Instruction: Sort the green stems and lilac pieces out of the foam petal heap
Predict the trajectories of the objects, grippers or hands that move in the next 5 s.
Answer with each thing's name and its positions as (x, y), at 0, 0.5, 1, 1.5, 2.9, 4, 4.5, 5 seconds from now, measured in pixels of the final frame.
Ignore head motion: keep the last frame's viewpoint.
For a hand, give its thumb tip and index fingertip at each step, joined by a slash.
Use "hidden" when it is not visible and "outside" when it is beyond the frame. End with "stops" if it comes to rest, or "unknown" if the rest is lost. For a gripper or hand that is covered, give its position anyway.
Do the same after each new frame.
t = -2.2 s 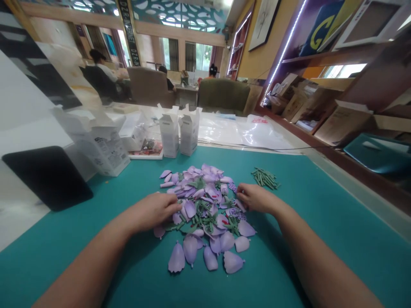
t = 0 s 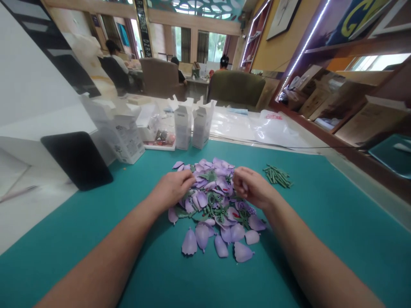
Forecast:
bunch of lilac foam buds: hidden (203, 223) (218, 195) (229, 186) (220, 193) (273, 195) (272, 195) (284, 201)
left hand: (195, 179)/(191, 188) (192, 176)/(188, 185) (190, 190)/(190, 191) (198, 206)/(195, 199) (212, 200)/(213, 193) (194, 175)/(192, 178) (170, 195)/(175, 195) (166, 203)/(173, 200)
right hand: (230, 175)/(236, 181) (212, 222)/(211, 223) (216, 203)/(221, 199) (220, 191)/(218, 192) (208, 200)/(212, 205) (272, 195)/(270, 190) (272, 190)/(270, 185) (216, 183)/(212, 184)

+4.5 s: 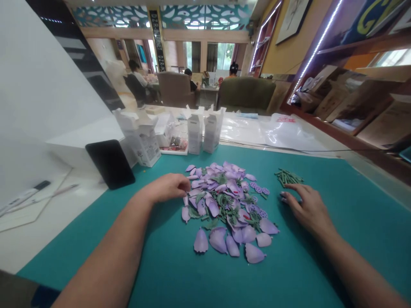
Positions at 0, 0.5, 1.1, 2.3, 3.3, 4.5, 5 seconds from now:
bunch of lilac foam buds: (284, 198) (298, 201) stops
bunch of lilac foam buds: hidden (220, 187) (222, 182) (243, 195) (236, 198) (238, 199) (284, 192)
left hand: (185, 194)/(189, 195) (181, 202)/(187, 200) (198, 189)/(196, 188) (187, 187)/(187, 187) (193, 176)/(198, 173) (235, 204)/(241, 197) (232, 191)/(232, 185)
right hand: (284, 193)/(282, 188) (227, 185)/(223, 186) (224, 186)/(227, 185) (237, 183)/(242, 189) (229, 186)/(225, 189) (232, 182)/(224, 190) (277, 177)/(279, 183)

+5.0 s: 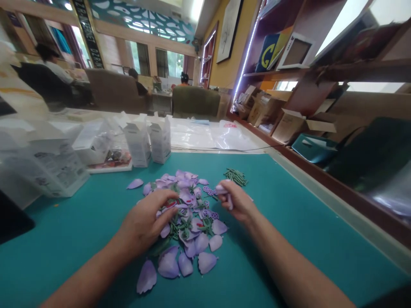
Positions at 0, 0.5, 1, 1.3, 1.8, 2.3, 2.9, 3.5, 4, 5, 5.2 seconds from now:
heap of lilac foam petals and green pieces: (182, 220) (182, 220) (182, 220) (182, 220) (182, 220) (182, 220) (182, 220) (182, 220) (170, 230) (169, 211) (166, 209)
bunch of lilac foam buds: (225, 195) (244, 184) (235, 190) (234, 195) (231, 194) (248, 197) (252, 199) (241, 200) stops
lilac foam bud: hidden hidden hidden hidden hidden hidden hidden (163, 175) (165, 186) (208, 185) (198, 189)
left hand: (176, 208)/(179, 199) (178, 210)/(179, 211) (172, 204)/(174, 207) (147, 184)/(148, 188) (163, 180)/(163, 175) (159, 182)/(163, 181) (164, 181)/(162, 176) (163, 176)/(159, 175) (167, 187)/(162, 190) (200, 273)/(209, 256) (188, 239)/(196, 218)
right hand: (219, 182)/(222, 187) (238, 183)/(240, 187) (233, 191)/(231, 189) (230, 193)/(228, 191) (229, 193)/(227, 193) (221, 208)/(217, 203) (227, 198)/(226, 197) (199, 197)/(197, 187) (178, 196)/(175, 188) (205, 187)/(201, 191) (195, 191)/(191, 192)

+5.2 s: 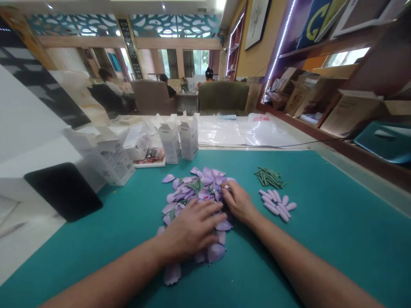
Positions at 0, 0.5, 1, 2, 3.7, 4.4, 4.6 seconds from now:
heap of lilac foam petals and green pieces: (195, 204) (199, 214) (194, 216) stops
bunch of lilac foam buds: (277, 204) (277, 204) (277, 204) (277, 204) (277, 204) (274, 203) (262, 198)
lilac foam bud: (227, 187) (212, 191) (219, 185) (221, 181) (285, 199) hidden hidden
left hand: (217, 237)/(225, 216) (186, 213)/(192, 197) (168, 198)/(173, 188) (172, 209)/(172, 210) (180, 209)/(186, 206) (172, 198)/(176, 198) (166, 189)/(167, 195)
right hand: (224, 188)/(219, 189) (210, 194)/(207, 196) (217, 186)/(213, 189) (217, 185)/(216, 190) (285, 187)/(281, 188) (286, 183)/(279, 182) (261, 187)/(257, 186)

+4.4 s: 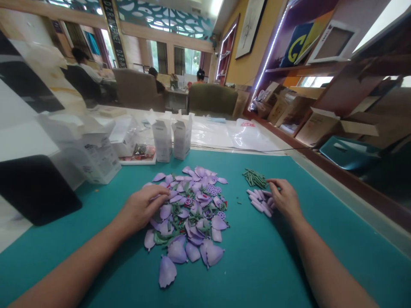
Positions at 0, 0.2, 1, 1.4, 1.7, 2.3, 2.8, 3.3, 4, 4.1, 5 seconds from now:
bunch of lilac foam buds: (261, 201) (252, 197) (260, 201) stops
small lilac foam petal: (222, 181) (222, 181) (222, 181) (220, 181) (224, 184) (213, 180) (207, 184) (201, 188) (204, 188) (205, 190) (185, 213)
left hand: (168, 197)/(170, 197) (161, 188)/(161, 194) (162, 188)/(154, 203) (161, 189)/(155, 202) (162, 190)/(155, 204) (163, 190)/(156, 205) (163, 190)/(156, 204) (165, 194)/(161, 205) (163, 209)/(156, 215) (163, 207)/(156, 214) (175, 207)/(170, 219)
right hand: (270, 184)/(265, 183) (251, 187)/(246, 186) (222, 185)/(218, 183) (221, 183)/(222, 182) (223, 186)/(224, 183) (210, 185)/(213, 188) (203, 197)/(203, 198) (200, 188)/(205, 193) (200, 188)/(201, 182) (198, 190)/(198, 182) (169, 219)/(174, 211)

